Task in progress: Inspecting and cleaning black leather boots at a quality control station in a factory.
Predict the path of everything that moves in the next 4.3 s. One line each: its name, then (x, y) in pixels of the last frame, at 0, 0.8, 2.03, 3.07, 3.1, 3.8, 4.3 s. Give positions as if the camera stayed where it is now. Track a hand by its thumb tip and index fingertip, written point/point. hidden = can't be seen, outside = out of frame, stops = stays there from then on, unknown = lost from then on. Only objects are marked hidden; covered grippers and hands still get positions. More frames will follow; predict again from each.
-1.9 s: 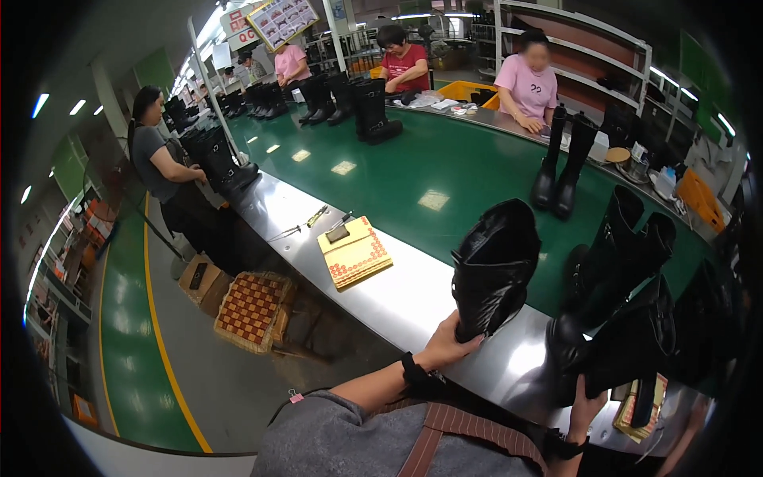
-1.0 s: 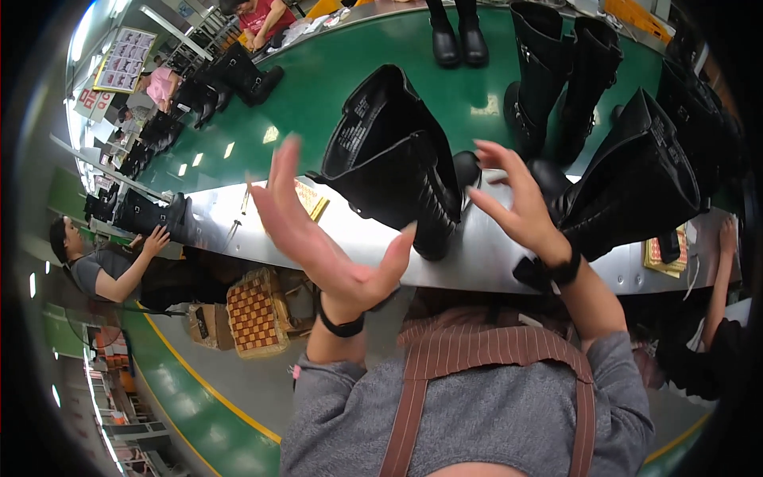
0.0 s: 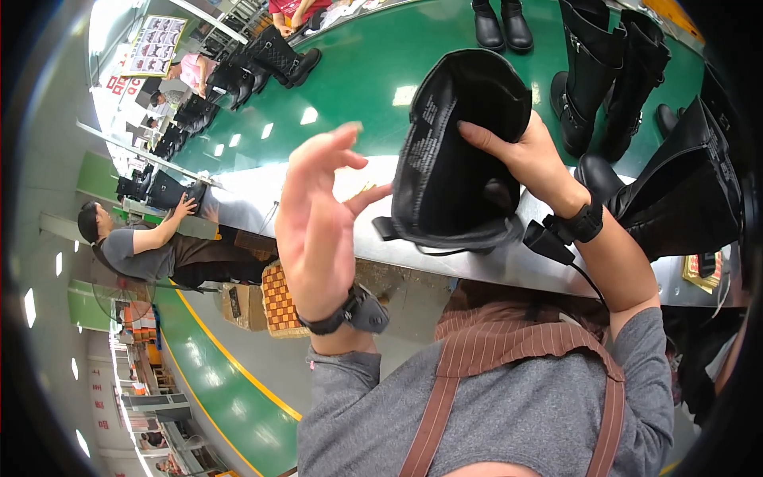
left hand: (325, 193)/(346, 130) (404, 128)/(396, 77) (497, 237)/(467, 203) (499, 239)/(460, 193) (501, 243)/(467, 197) (505, 229)/(479, 212) (465, 239)/(431, 230)
right hand: (463, 133)/(461, 110) (487, 136)/(490, 105) (511, 194)/(509, 217) (509, 192)/(509, 216) (510, 191)/(510, 215) (571, 260)/(567, 264) (710, 275)/(740, 254)

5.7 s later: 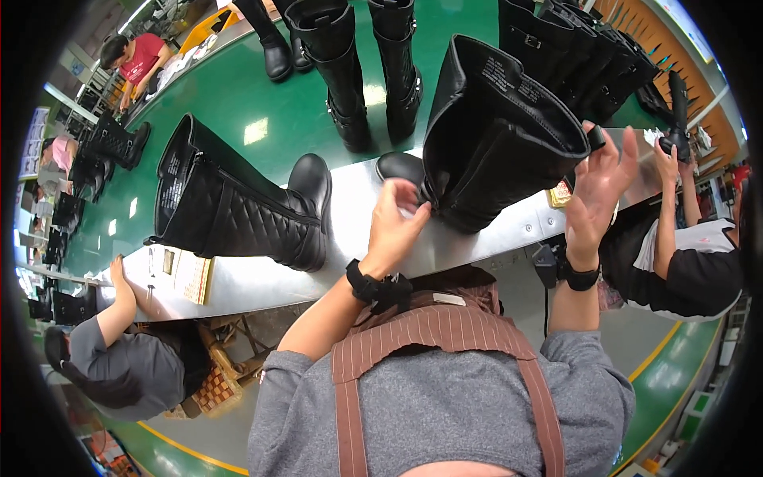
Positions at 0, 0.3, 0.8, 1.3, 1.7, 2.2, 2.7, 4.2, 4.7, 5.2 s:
black quilted leather boot: (489, 149) (499, 146) (500, 147) (467, 170) (479, 163) (481, 158) (487, 155) (465, 160) (455, 163) (495, 156)
left hand: (426, 203)/(416, 186) (448, 214)/(444, 221) (445, 212)/(445, 231) (441, 206)/(444, 228) (464, 170)/(475, 78) (475, 186)/(445, 154) (475, 167)/(463, 144) (492, 156)/(495, 124) (429, 88)/(448, 103) (332, 275)/(320, 290)
right hand: (571, 194)/(624, 130) (468, 231)/(470, 192) (462, 228)/(464, 207) (458, 236)/(463, 210) (459, 235)/(467, 204) (459, 237)/(467, 204) (460, 234)/(468, 198) (454, 235)/(464, 201) (456, 237)/(463, 199) (478, 241)/(474, 213)

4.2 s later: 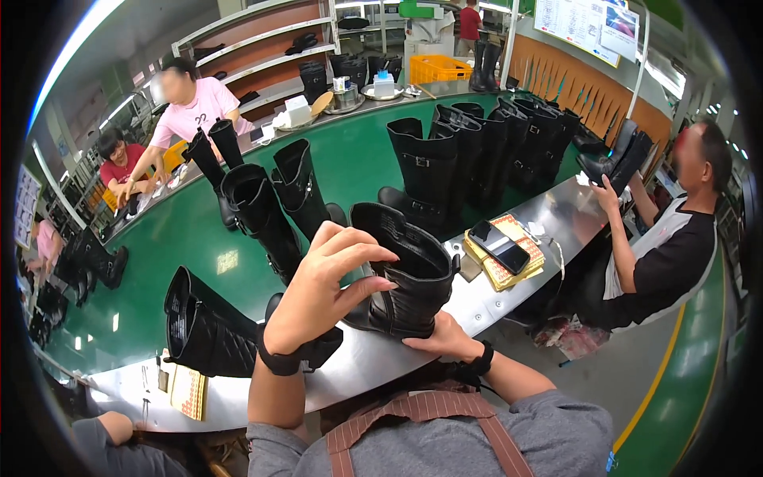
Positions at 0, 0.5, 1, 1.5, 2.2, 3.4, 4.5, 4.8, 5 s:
black quilted leather boot: (221, 336) (221, 336) (221, 336) (224, 337) (253, 359) (267, 391) (338, 320) (258, 292) (261, 298)
black quilted leather boot: (403, 277) (395, 282) (424, 267) (399, 274) (395, 296) (349, 364) (464, 252) (356, 242) (350, 245)
left hand: (392, 285)/(389, 261) (335, 252)/(351, 258) (309, 391)/(301, 404) (297, 362)/(283, 350) (293, 362)/(309, 340) (326, 309)/(321, 290) (286, 343)/(319, 327) (280, 349)/(301, 325) (275, 350)/(294, 327)
right hand: (408, 341)/(410, 311) (409, 343)/(409, 310) (426, 342)/(420, 319) (388, 339)/(386, 314) (391, 326)/(365, 320) (371, 323)/(366, 274) (399, 292)/(368, 293) (408, 299)/(382, 298) (402, 299)/(379, 299)

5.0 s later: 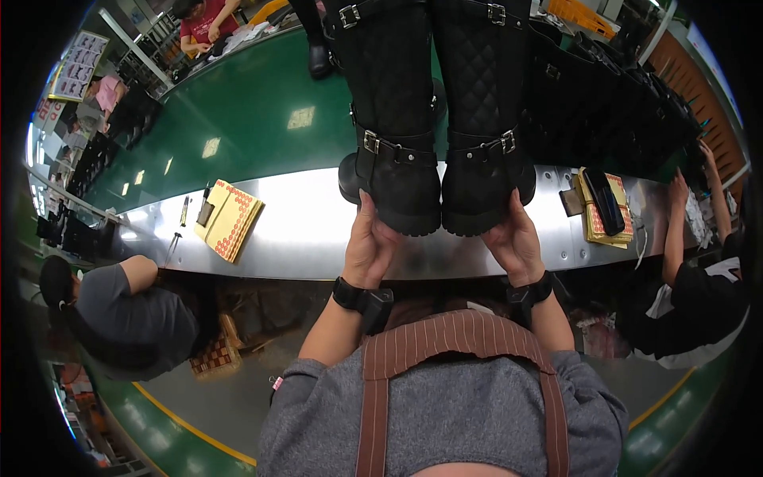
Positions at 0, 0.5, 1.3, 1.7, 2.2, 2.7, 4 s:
black quilted leather boot: (391, 113) (389, 105) (430, 126) (526, 173) (504, 112) (518, 109) (498, 142)
black quilted leather boot: (483, 113) (487, 105) (507, 140) (565, 205) (512, 190) (516, 191) (519, 193)
pair of black buckled boots: (374, 70) (374, 70) (374, 70) (374, 70) (374, 70) (374, 70) (254, 87)
left hand: (359, 193)/(386, 176) (360, 192)/(384, 174) (401, 196)/(423, 170) (450, 204)/(472, 211) (488, 207)/(449, 128) (478, 208)/(472, 162) (269, 108)/(255, 111)
right hand: (515, 190)/(489, 181) (516, 194)/(491, 180) (486, 224)/(519, 164) (521, 265)/(504, 218) (564, 215)/(605, 152) (574, 184)/(583, 132) (568, 160)/(571, 144)

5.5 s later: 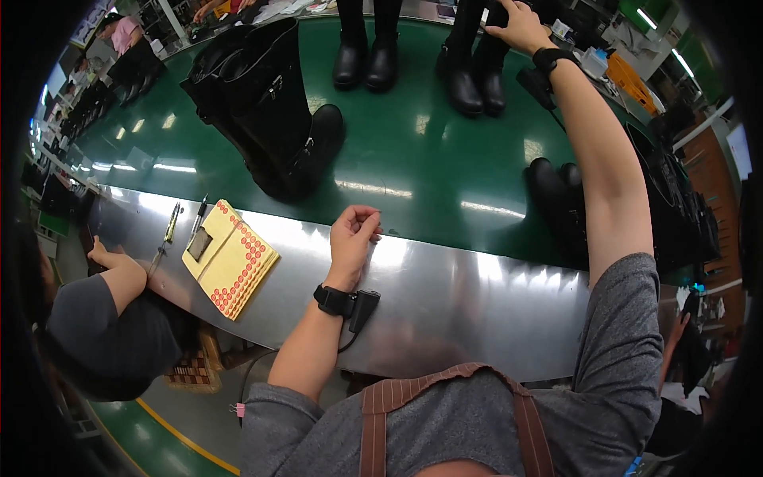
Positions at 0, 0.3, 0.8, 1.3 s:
black quilted leather boot: (491, 62) (508, 59) stops
left hand: (376, 215)/(377, 213) (376, 212)/(377, 211) (364, 199)/(365, 197) (414, 117)/(406, 112)
right hand: (487, 31)/outside (501, 235)/(501, 210) (546, 341)/(552, 355) (549, 334)/(551, 346)

